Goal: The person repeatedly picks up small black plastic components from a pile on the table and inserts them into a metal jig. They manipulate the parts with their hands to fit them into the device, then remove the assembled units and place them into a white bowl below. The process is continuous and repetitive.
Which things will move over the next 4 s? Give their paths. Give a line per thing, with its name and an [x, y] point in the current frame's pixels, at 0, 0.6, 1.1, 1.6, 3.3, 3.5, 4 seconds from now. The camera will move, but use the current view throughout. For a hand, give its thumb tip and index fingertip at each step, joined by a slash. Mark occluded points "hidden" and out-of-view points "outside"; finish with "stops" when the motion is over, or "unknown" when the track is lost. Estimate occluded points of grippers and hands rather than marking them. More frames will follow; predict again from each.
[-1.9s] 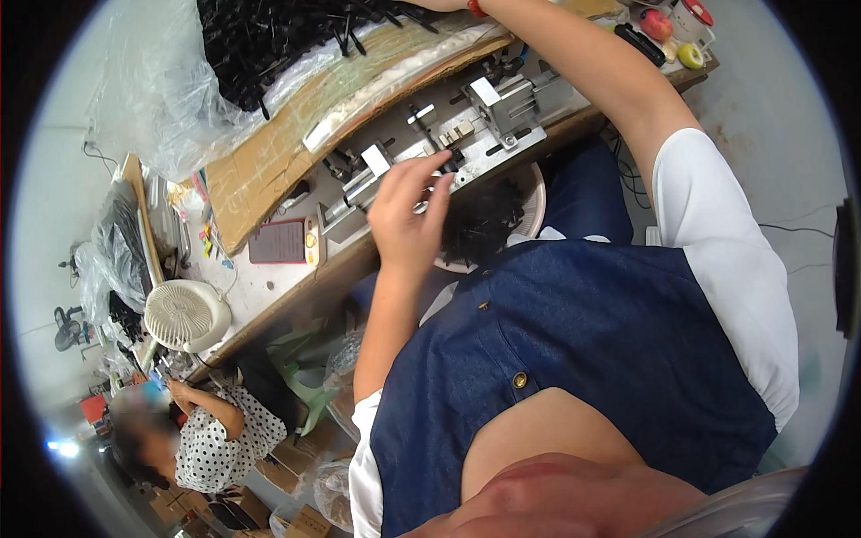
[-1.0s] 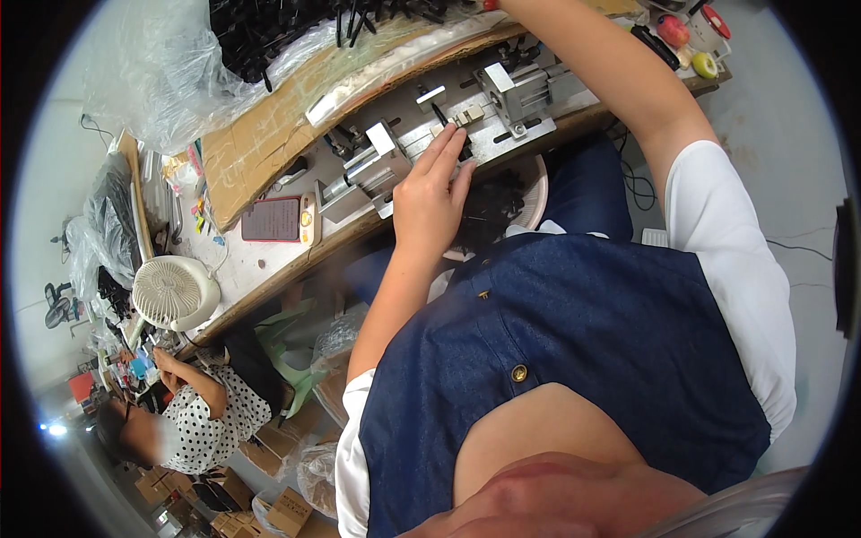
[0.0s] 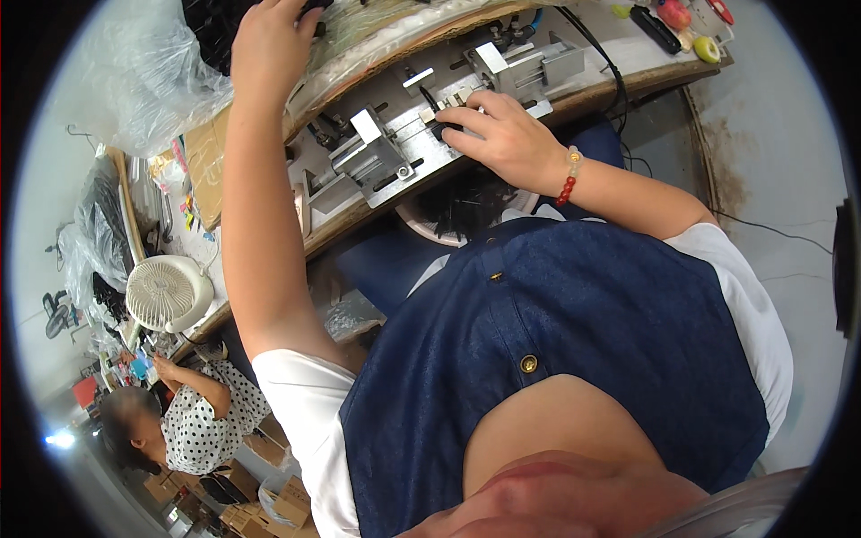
black plastic stem part: hidden [314, 21] [307, 26] [434, 111] hidden hidden hidden
left hand: [313, 12]/outside [311, 10]/[303, 4] [301, 50]/[289, 33] [458, 143]/[451, 123] [454, 148]/[453, 127] [456, 146]/[454, 126] [333, 16]/[303, 18]
right hand: [472, 145]/[455, 133] outside outside outside outside outside [466, 153]/[457, 139]

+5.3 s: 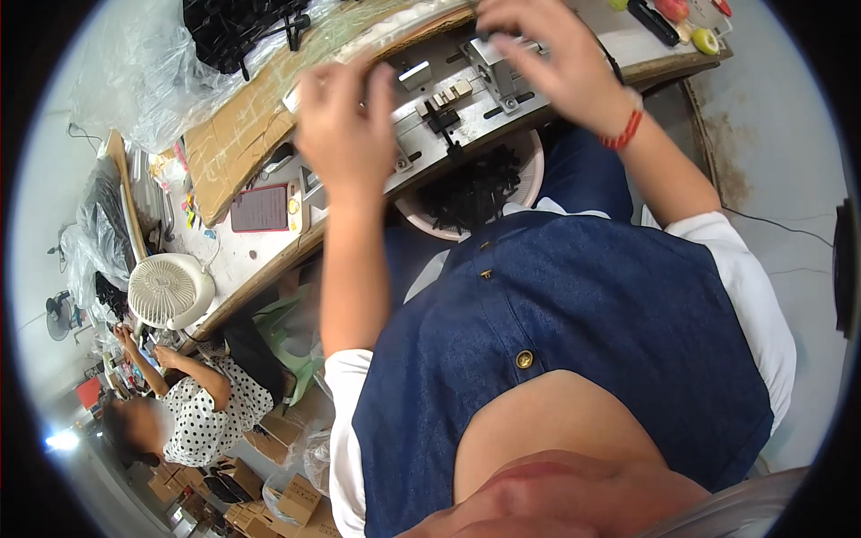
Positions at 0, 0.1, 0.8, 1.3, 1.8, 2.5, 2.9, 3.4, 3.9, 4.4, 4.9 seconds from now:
black plastic stem part: [482, 27] [455, 92] [444, 122] hidden hidden hidden hidden hidden hidden hidden hidden
black plastic stem part: hidden [295, 26] [374, 76] [429, 105] hidden hidden hidden hidden hidden hidden hidden
black plastic stem part: hidden hidden hidden hidden [310, 12] [422, 94] [434, 104] hidden hidden hidden hidden
black plastic stem part: hidden hidden hidden hidden hidden hidden hidden hidden [329, 20] [432, 109] [440, 128]
left hand: [407, 85]/[385, 60] [323, 22]/[293, 17] [390, 109]/[383, 87] [452, 137]/[448, 116] [328, 3]/[304, 4] [439, 130]/[431, 111] [461, 137]/[452, 117] [332, 2]/outside [358, 41]/[346, 27] [452, 139]/[448, 123] [360, 99]/[374, 61]
right hand: [497, 39]/[490, 21] [482, 119]/[471, 104] [447, 76]/[440, 55] outside [465, 143]/[457, 131] outside outside [470, 126]/[462, 110] [457, 129]/[449, 116] outside [473, 41]/[463, 29]

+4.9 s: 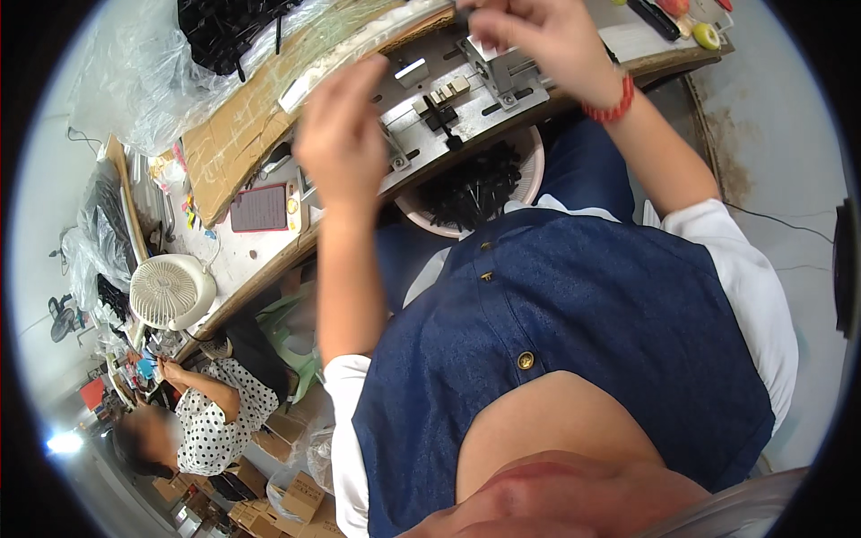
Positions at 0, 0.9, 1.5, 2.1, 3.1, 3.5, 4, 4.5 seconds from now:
black plastic stem part: [461, 12] [445, 138] hidden hidden hidden hidden hidden hidden
black plastic stem part: hidden [346, 67] [435, 104] hidden hidden hidden hidden hidden
black plastic stem part: hidden hidden hidden [260, 18] [439, 114] [432, 100] hidden hidden
black plastic stem part: hidden hidden hidden hidden hidden [444, 9] [424, 107] hidden
black plastic stem part: hidden hidden hidden hidden hidden hidden [290, 6] [310, 15]
left hand: [361, 96]/[376, 58] [388, 100]/[380, 74] [463, 133]/[454, 118] [275, 6]/outside [455, 145]/[454, 124] [455, 138]/[450, 112] [305, 0]/outside [332, 26]/[321, 12]
right hand: [476, 37]/[465, 25] outside outside [467, 146]/[455, 131] outside [476, 37]/[467, 22] [465, 138]/[446, 126] outside

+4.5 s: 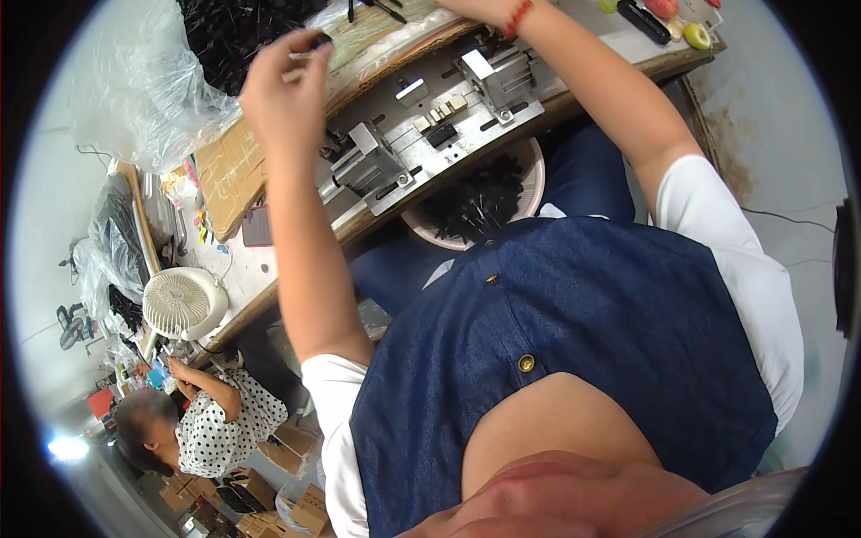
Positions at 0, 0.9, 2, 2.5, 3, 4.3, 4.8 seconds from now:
black plastic stem part: [312, 39] [430, 119] hidden hidden hidden hidden hidden
black plastic stem part: hidden [433, 69] [418, 168] hidden hidden hidden hidden
left hand: [333, 50]/[323, 37] [454, 159]/[449, 132] [405, 159]/[419, 150] [451, 241]/[437, 242] [455, 238]/[450, 240] [422, 250]/[417, 204] [345, 61]/[323, 32]
right hand: outside [459, 98]/[450, 81] [467, 193]/[444, 190] [514, 206]/[500, 201] [471, 226]/[467, 220] [512, 203]/[497, 199] outside

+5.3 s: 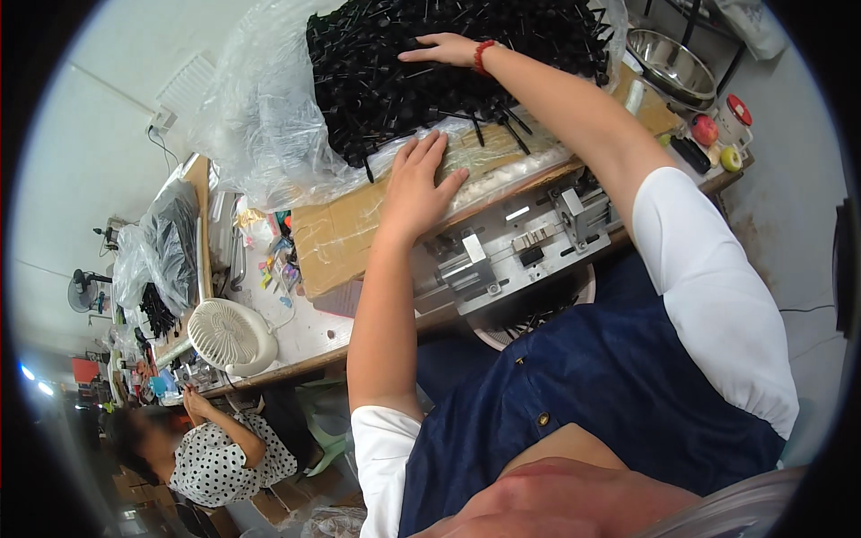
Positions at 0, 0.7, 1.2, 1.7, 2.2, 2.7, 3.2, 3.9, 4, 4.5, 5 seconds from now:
black plastic stem part: hidden hidden hidden [404, 173] [521, 248] [518, 239] [521, 240] hidden hidden hidden hidden
black plastic stem part: hidden hidden hidden hidden [498, 146] [535, 152] [542, 232] [540, 288] [544, 290] [555, 301] [555, 303]
left hand: [462, 174]/[439, 138] [423, 169]/[412, 145] [439, 178]/[430, 162] [416, 171]/[404, 166] [525, 276]/[524, 259] [532, 272]/[533, 253] [534, 278]/[536, 259] [529, 330]/[547, 316] [533, 332]/[551, 317] [550, 342]/[561, 324] [547, 341]/[562, 325]
right hand: [400, 64]/[409, 43] [439, 110]/[423, 81] [512, 103]/[497, 83] [544, 112]/[514, 76] [513, 149]/[503, 139] [547, 145]/[535, 123] [555, 258]/[548, 242] [548, 273]/[540, 279] [550, 277]/[546, 287] [557, 272]/[552, 278] [557, 271]/[550, 274]

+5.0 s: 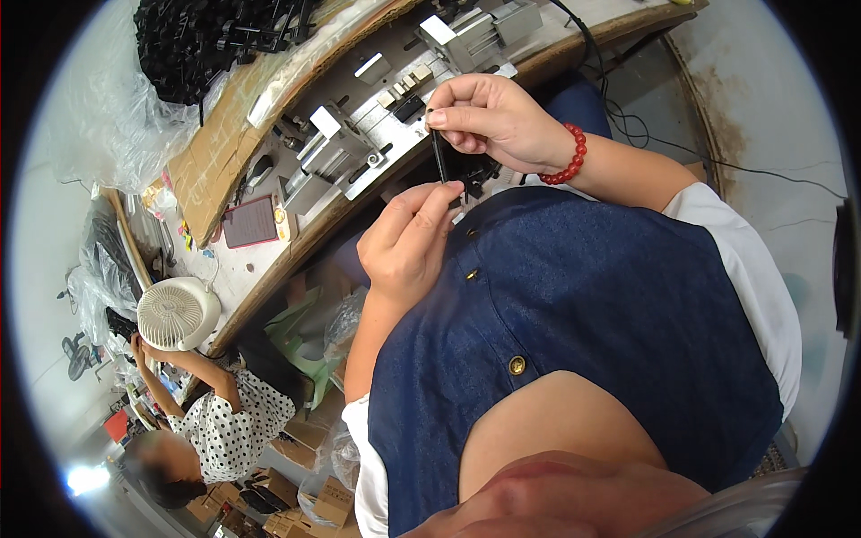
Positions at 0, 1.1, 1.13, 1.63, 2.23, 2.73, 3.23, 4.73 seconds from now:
black plastic stem part: [440, 156] [451, 171] [451, 171] [460, 170] hidden hidden hidden hidden
black plastic stem part: hidden hidden hidden hidden hidden hidden [233, 40] [393, 93]
left hand: [448, 206]/[454, 183] [466, 218]/[474, 198] [465, 218]/[474, 199] [462, 221]/[470, 198] [305, 77]/[322, 42] [274, 49]/[272, 36] [234, 44]/[224, 32] [424, 127]/[410, 94]
right hand: [431, 116]/[424, 122] [446, 129]/[435, 139] [446, 130]/[434, 139] [459, 33]/[437, 27] outside [433, 124]/[416, 114] [427, 128]/[408, 114] [411, 19]/[394, 8]

